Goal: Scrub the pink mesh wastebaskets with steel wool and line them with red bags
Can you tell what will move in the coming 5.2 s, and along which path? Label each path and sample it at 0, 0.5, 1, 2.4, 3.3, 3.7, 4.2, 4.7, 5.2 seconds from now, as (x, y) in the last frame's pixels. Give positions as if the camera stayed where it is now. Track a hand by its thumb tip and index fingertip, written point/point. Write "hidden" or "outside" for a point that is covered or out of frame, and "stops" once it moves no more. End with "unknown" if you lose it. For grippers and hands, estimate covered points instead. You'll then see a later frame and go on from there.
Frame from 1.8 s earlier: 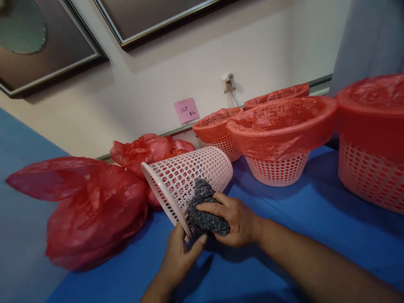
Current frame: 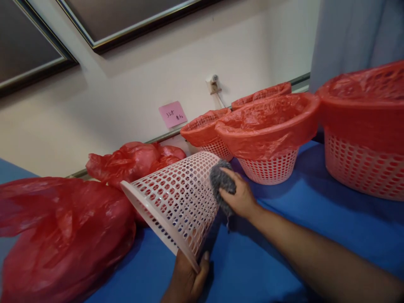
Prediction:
unlined pink mesh wastebasket: (179, 200) (179, 195) (175, 191) (179, 195) (180, 190) (183, 191) (179, 194) (183, 192) (183, 191)
gray steel wool scrubber: (222, 184) (204, 222) (210, 196) (227, 177) (205, 202) (196, 228) (207, 200) (218, 181) (198, 224)
left hand: (204, 254)/(203, 227) (209, 254)/(215, 235) (191, 238)/(193, 204) (202, 241)/(199, 213) (209, 247)/(219, 221) (201, 248)/(197, 224) (201, 246)/(201, 221) (206, 244)/(210, 215) (198, 242)/(197, 220)
right hand: (221, 191)/(219, 171) (208, 258)/(191, 229) (215, 210)/(207, 186) (224, 185)/(226, 163) (214, 218)/(201, 197) (205, 248)/(189, 233) (216, 217)/(203, 197) (220, 199)/(212, 178) (208, 241)/(191, 223)

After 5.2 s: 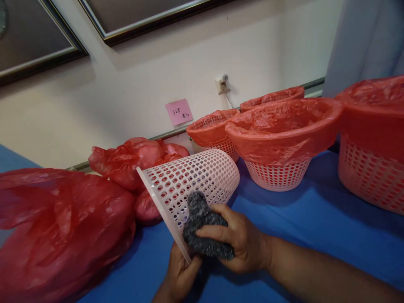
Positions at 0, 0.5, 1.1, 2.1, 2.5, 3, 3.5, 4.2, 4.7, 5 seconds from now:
gray steel wool scrubber: (205, 229) (222, 190) (229, 184) (222, 190) (235, 178) (208, 228) (238, 180) (222, 190) (223, 185) (235, 180)
left hand: (203, 247)/(201, 223) (200, 243)/(202, 217) (209, 249)/(215, 220) (206, 247)/(207, 221) (208, 250)/(212, 222) (211, 253)/(212, 230) (206, 252)/(207, 224) (210, 251)/(224, 221) (197, 241)/(199, 222) (199, 248)/(204, 228)
right hand: (214, 248)/(199, 228) (226, 207)/(220, 184) (230, 198)/(226, 176) (226, 208)/(218, 186) (234, 188)/(231, 169) (214, 265)/(198, 239) (234, 184)/(234, 164) (225, 207)/(217, 182) (226, 201)/(220, 178) (233, 186)/(231, 166)

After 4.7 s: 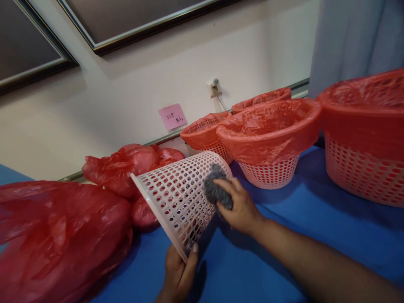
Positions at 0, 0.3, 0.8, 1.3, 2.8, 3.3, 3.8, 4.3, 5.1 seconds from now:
gray steel wool scrubber: (217, 188) (229, 182) (197, 236) (230, 183) (203, 220) (200, 238) (211, 199) (227, 188) (226, 183)
left hand: (194, 244)/(195, 225) (196, 251)/(200, 230) (196, 255)/(197, 235) (194, 251)/(192, 231) (196, 247)/(197, 230) (210, 257)/(215, 236) (207, 255)/(215, 232) (205, 247)/(205, 223) (207, 253)/(216, 226)
right hand: (220, 203)/(214, 181) (227, 188)/(225, 168) (207, 267)/(189, 245) (227, 186)/(227, 167) (211, 241)/(197, 216) (208, 271)/(190, 241) (217, 216)/(207, 192) (227, 189)/(225, 172) (225, 192)/(223, 171)

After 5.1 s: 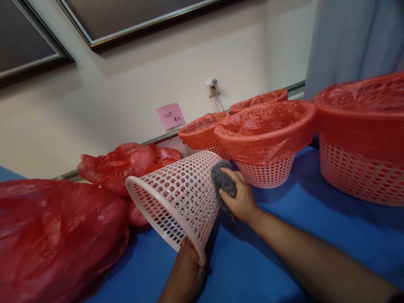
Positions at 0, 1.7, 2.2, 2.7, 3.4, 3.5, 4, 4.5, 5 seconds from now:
unlined pink mesh wastebasket: (179, 197) hidden (178, 203) (181, 201) (176, 198) (176, 197) (176, 201) (183, 196) (175, 206)
gray steel wool scrubber: (223, 183) (199, 220) (223, 182) (198, 228) (215, 190) (197, 225) (226, 184) (195, 240) (227, 191)
right hand: (222, 191)/(220, 170) (209, 244)/(192, 220) (223, 188)/(222, 169) (206, 263)/(190, 236) (216, 202)/(213, 180) (202, 250)/(191, 223) (225, 185)/(226, 168) (206, 268)/(186, 248) (225, 184)/(226, 171)

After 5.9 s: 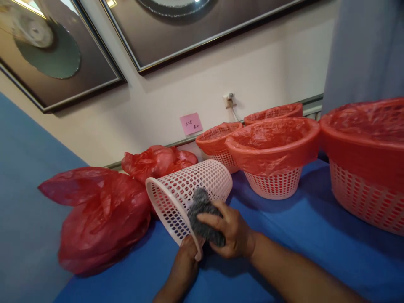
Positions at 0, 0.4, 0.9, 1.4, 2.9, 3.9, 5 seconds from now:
unlined pink mesh wastebasket: (188, 199) (191, 195) (188, 197) hidden (185, 207) (186, 202) (179, 206)
gray steel wool scrubber: (204, 219) (203, 219) (205, 214) (226, 186) (223, 186) (201, 231) (213, 198)
left hand: (205, 246)/(214, 239) (202, 237)/(206, 226) (207, 243)/(211, 226) unknown
right hand: (208, 235)/(200, 212) (209, 235)/(200, 213) (211, 232)/(203, 208) (226, 196)/(225, 179) (226, 198)/(222, 179) (206, 256)/(194, 230) (216, 214)/(211, 193)

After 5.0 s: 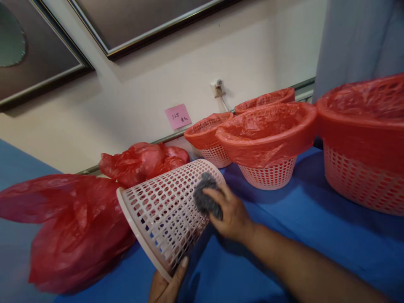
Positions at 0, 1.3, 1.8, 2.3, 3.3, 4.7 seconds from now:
unlined pink mesh wastebasket: (170, 209) hidden (146, 180) (171, 179) (176, 186) (180, 186)
gray steel wool scrubber: (207, 198) (230, 190) (234, 201) (237, 195) (236, 208) (220, 217)
right hand: (212, 214)/(204, 192) (227, 184)/(229, 171) (232, 197)/(230, 182) (236, 192)/(236, 176) (232, 201)/(230, 189) (222, 226)/(219, 211)

